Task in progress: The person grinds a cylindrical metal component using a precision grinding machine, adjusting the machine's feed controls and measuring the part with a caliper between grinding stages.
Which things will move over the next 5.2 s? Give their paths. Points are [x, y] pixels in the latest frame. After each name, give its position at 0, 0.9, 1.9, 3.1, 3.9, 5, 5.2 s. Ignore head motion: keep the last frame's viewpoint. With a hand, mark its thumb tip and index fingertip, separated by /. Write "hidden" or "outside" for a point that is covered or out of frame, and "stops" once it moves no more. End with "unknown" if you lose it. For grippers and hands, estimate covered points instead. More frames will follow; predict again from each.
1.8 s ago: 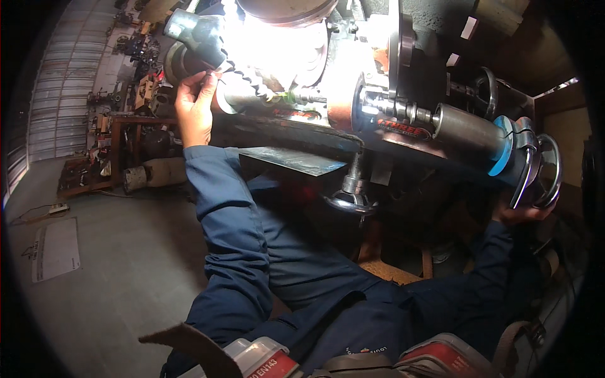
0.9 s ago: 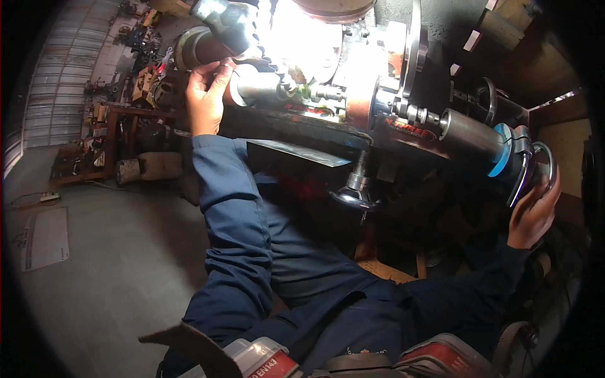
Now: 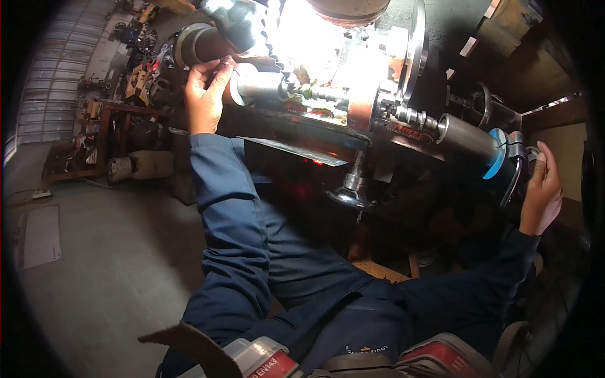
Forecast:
right hand: [543, 153]/[542, 141] [530, 194]/[543, 185] [541, 141]/[542, 131] [548, 155]/[547, 144] [547, 167]/[549, 155] [544, 150]/[542, 139] [543, 160]/[544, 147]

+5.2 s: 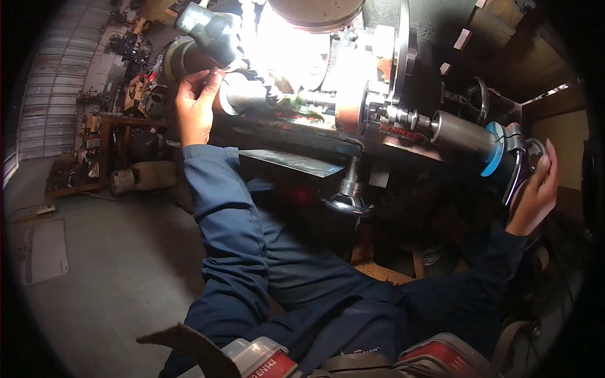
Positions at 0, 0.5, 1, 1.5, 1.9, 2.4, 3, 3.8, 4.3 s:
right hand: [546, 154]/[546, 140] [535, 191]/[550, 183] [528, 197]/[545, 186] [544, 144]/[545, 133] [547, 159]/[547, 143] [543, 180]/[552, 168] [541, 143]/[540, 134] [541, 186]/[548, 170] [545, 182]/[552, 168]

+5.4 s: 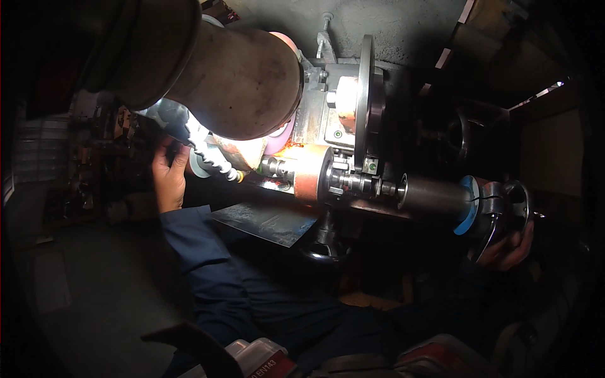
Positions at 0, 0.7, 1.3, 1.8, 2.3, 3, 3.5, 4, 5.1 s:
right hand: [516, 238]/[529, 223] [529, 222]/[534, 201] [517, 237]/[532, 219] [509, 239]/[517, 242] [529, 220]/[533, 201] [517, 236]/[530, 225] [501, 235]/[528, 237] [510, 238]/[534, 235] [531, 204]/[534, 182]

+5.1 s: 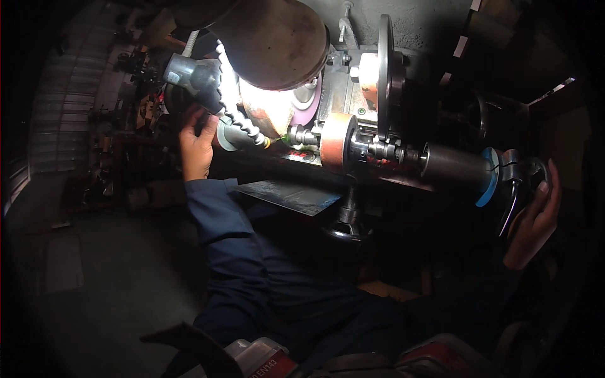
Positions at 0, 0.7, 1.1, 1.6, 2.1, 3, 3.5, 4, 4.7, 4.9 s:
chrome spoked handwheel: [534, 190] [534, 191] [536, 193] [533, 186] [536, 192] [535, 189] [534, 181] [542, 184] [557, 190] [561, 180]
right hand: [548, 182]/[550, 161] [529, 218]/[546, 213] [531, 215]/[548, 204] [542, 172]/[548, 162] [545, 202]/[554, 186] [525, 215]/[544, 212] [550, 176]/[555, 159] [567, 196]/[576, 179] [552, 137]/[543, 141] [561, 120]/[552, 130]

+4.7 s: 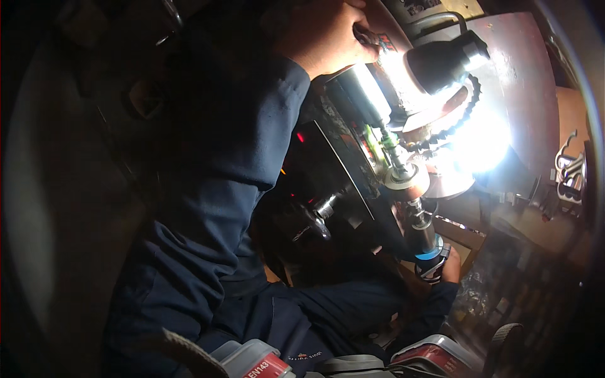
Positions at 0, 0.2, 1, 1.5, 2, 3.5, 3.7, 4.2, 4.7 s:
steel vernier caliper: hidden hidden hidden hidden hidden [365, 327] [374, 335] [402, 319] [399, 323]
left hand: [366, 42]/[358, 23] [362, 37]/[356, 20] [359, 28]/[358, 21] [358, 43]/[354, 43] [340, 16]/[330, 2] outside [286, 1]/outside [288, 4]/[297, 1] [281, 0]/outside
right hand: [450, 245]/[442, 242] [458, 242]/[448, 241] [451, 260]/[452, 256] [445, 237]/[434, 243] [436, 273]/[433, 270] [363, 331]/[357, 334] [373, 337]/[360, 338] [398, 326]/[386, 321] [395, 330]/[388, 325]

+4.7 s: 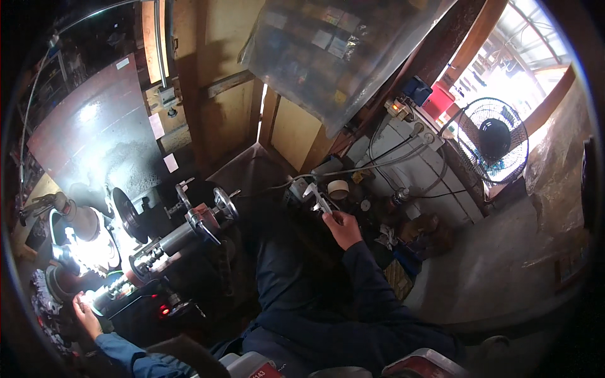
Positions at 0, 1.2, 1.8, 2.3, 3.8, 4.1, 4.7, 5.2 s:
chrome spoked handwheel: [225, 203] [226, 205] [242, 195] [213, 218] [200, 228] [124, 281] stops
steel vernier caliper: [323, 205] [244, 179] [269, 178] [240, 193] [219, 203] [135, 285] [135, 296] [135, 296]
right hand: [327, 214]/[328, 216] [236, 191]/[247, 198] [256, 186]/[265, 194] [232, 189]/[235, 188] [212, 209]/[217, 194] [149, 313]/[150, 301] [145, 309]/[144, 318] [144, 304]/[147, 320]

